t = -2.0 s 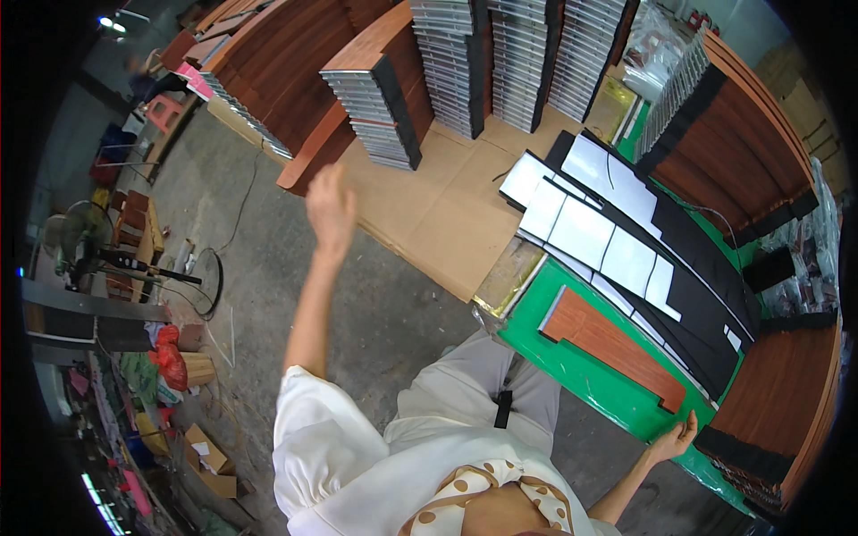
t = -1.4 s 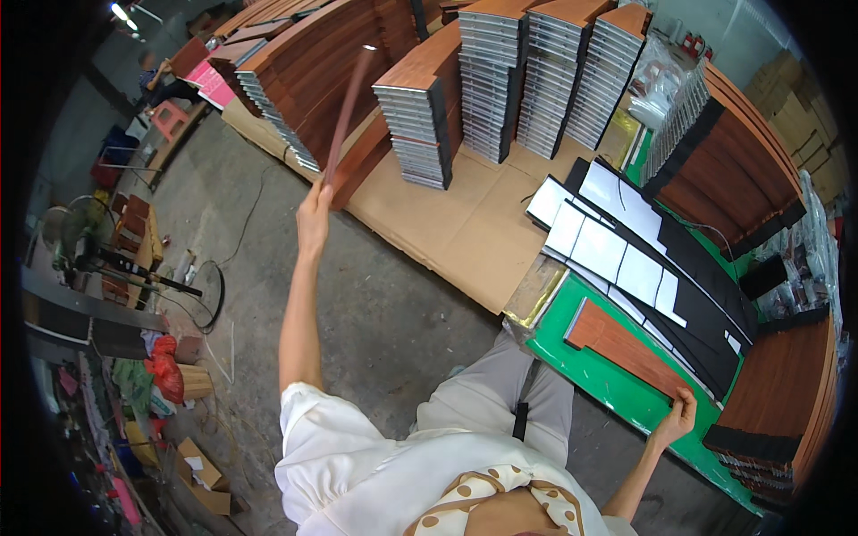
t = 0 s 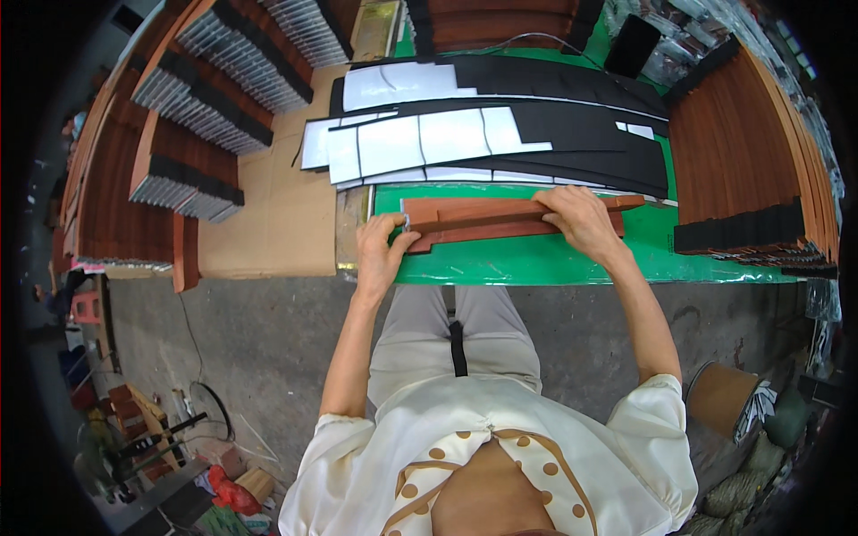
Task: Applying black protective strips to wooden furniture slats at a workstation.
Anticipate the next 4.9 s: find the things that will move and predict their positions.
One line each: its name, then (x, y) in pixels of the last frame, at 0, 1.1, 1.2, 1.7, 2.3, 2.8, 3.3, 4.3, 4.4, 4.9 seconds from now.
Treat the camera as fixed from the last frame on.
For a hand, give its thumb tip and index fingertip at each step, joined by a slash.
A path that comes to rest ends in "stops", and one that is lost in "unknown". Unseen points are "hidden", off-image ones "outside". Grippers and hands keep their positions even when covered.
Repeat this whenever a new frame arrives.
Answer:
black protective strip: hidden (462, 82) (464, 76) (438, 118) (445, 340) (444, 294) (417, 221) (414, 223) (417, 223) (427, 219)
left hand: (414, 236)/(405, 223) (449, 119)/(437, 97) (450, 118)/(439, 97) (434, 137)/(439, 105) (442, 340)/(442, 326) (397, 288)/(397, 257) (423, 234)/(418, 212) (427, 235)/(419, 217) stops
right hand: (550, 216)/(544, 198) (473, 99)/(472, 93) (475, 97)/(474, 92) (454, 117)/(453, 135) (462, 333)/(451, 326) (463, 301)/(450, 285) (442, 230)/(433, 212) (441, 230)/(433, 212) (441, 230)/(432, 213) (452, 231)/(438, 222)

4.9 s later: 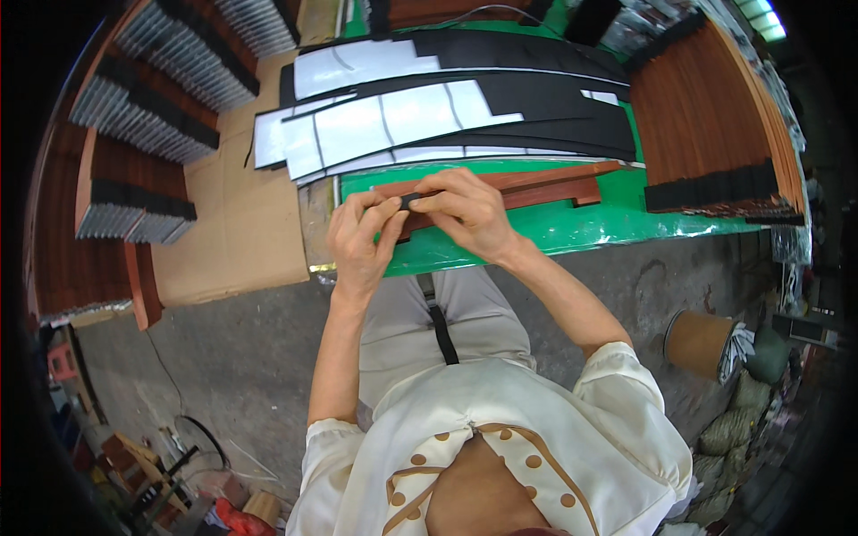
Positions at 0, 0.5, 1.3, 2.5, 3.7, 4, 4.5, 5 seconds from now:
black protective strip: (500, 98) (500, 98) (506, 94) (582, 158) (576, 217) (620, 162) (596, 167) (594, 168)
white backing sheet with black strips: (453, 110) (453, 110) (454, 117) (462, 133) stops
left hand: (401, 214)/(395, 204) (436, 148)/(442, 122) (469, 140)/(472, 125) (497, 136)/(489, 112) (551, 241)/(564, 196) (570, 187)/(569, 165) (585, 176)/(580, 165) (586, 177)/(581, 166)
right hand: (432, 212)/(418, 203) (511, 109)/(508, 99) (521, 92)/(515, 101) (578, 152)/(578, 150) (583, 225)/(585, 209) (620, 174)/(621, 160) (604, 173)/(601, 159) (601, 175)/(597, 160)

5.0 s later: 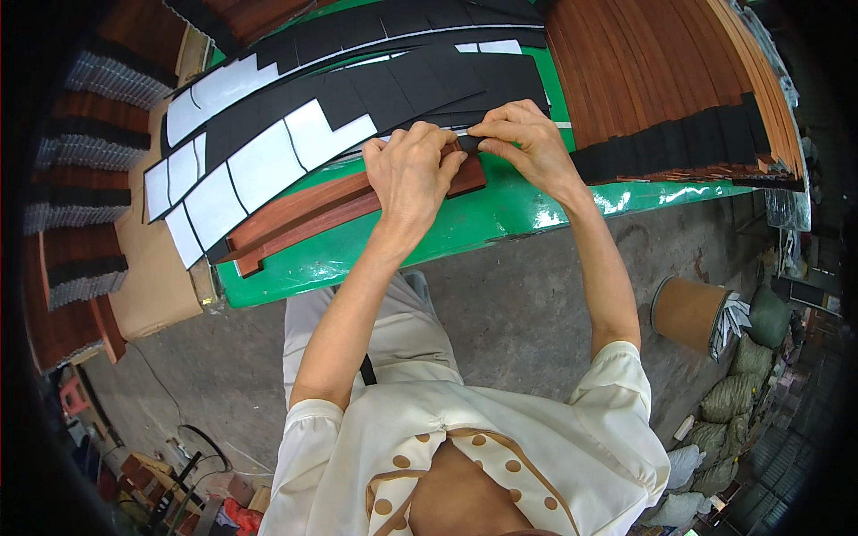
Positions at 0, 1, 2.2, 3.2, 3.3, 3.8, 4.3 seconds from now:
reddish wooden slat: (349, 196) (347, 195) (343, 197) (302, 213) stops
reddish wooden slat: (107, 327) (107, 327) (107, 327) (107, 327) (107, 327) (87, 317) (152, 357)
black protective strip: (219, 251) (219, 251) (230, 253) (255, 269) stops
black protective strip: (469, 142) (473, 139) (492, 137) (495, 184) (495, 184) hidden hidden
left hand: (459, 157)/(450, 144) (459, 154)/(453, 137) (216, 258)/(228, 251) (142, 300)/(129, 290) (104, 321)/(95, 318) (101, 334)/(97, 332) (223, 389)/(210, 357)
right hand: (484, 148)/(475, 130) (491, 146)/(484, 126) (511, 128)/(503, 125) (542, 157)/(550, 136) (522, 151)/(526, 130) (437, 167)/(421, 163) (216, 320)/(204, 291)

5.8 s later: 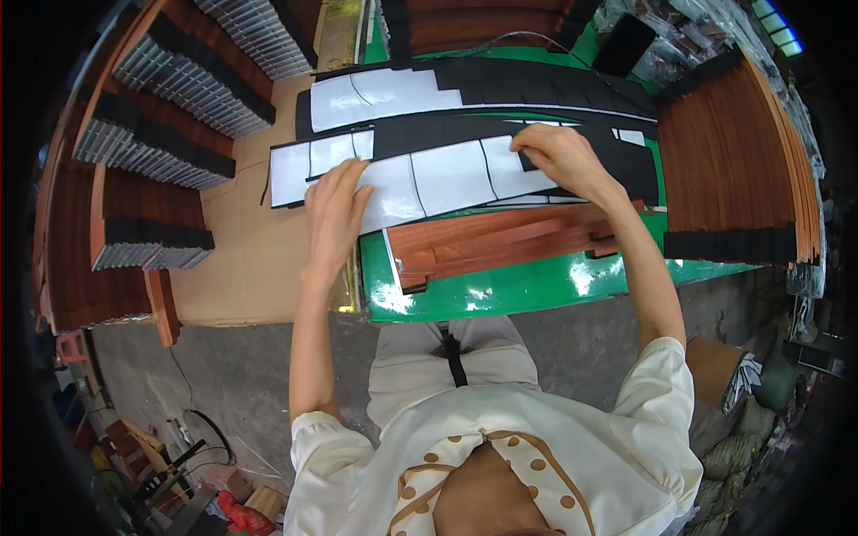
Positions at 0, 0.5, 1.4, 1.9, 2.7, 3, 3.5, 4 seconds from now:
reddish wooden slat: (509, 232) (509, 232) (509, 232) (509, 232) (520, 231) (522, 238) (516, 221) (533, 231)
black protective strip: (449, 79) (446, 79) (445, 193) (443, 332) (419, 261) (418, 269) (392, 260) (416, 262)
left hand: (366, 190)/(362, 167) (434, 132)/(426, 108) (439, 162)/(423, 155) (430, 310)/(430, 293) (411, 265)/(400, 243) (414, 272)/(405, 252) (407, 259)/(400, 236) (422, 257)/(414, 244)
right hand: (527, 148)/(520, 144) (456, 92)/(455, 85) (468, 165)/(464, 156) (463, 317)/(457, 302) (437, 258)/(418, 241) unknown

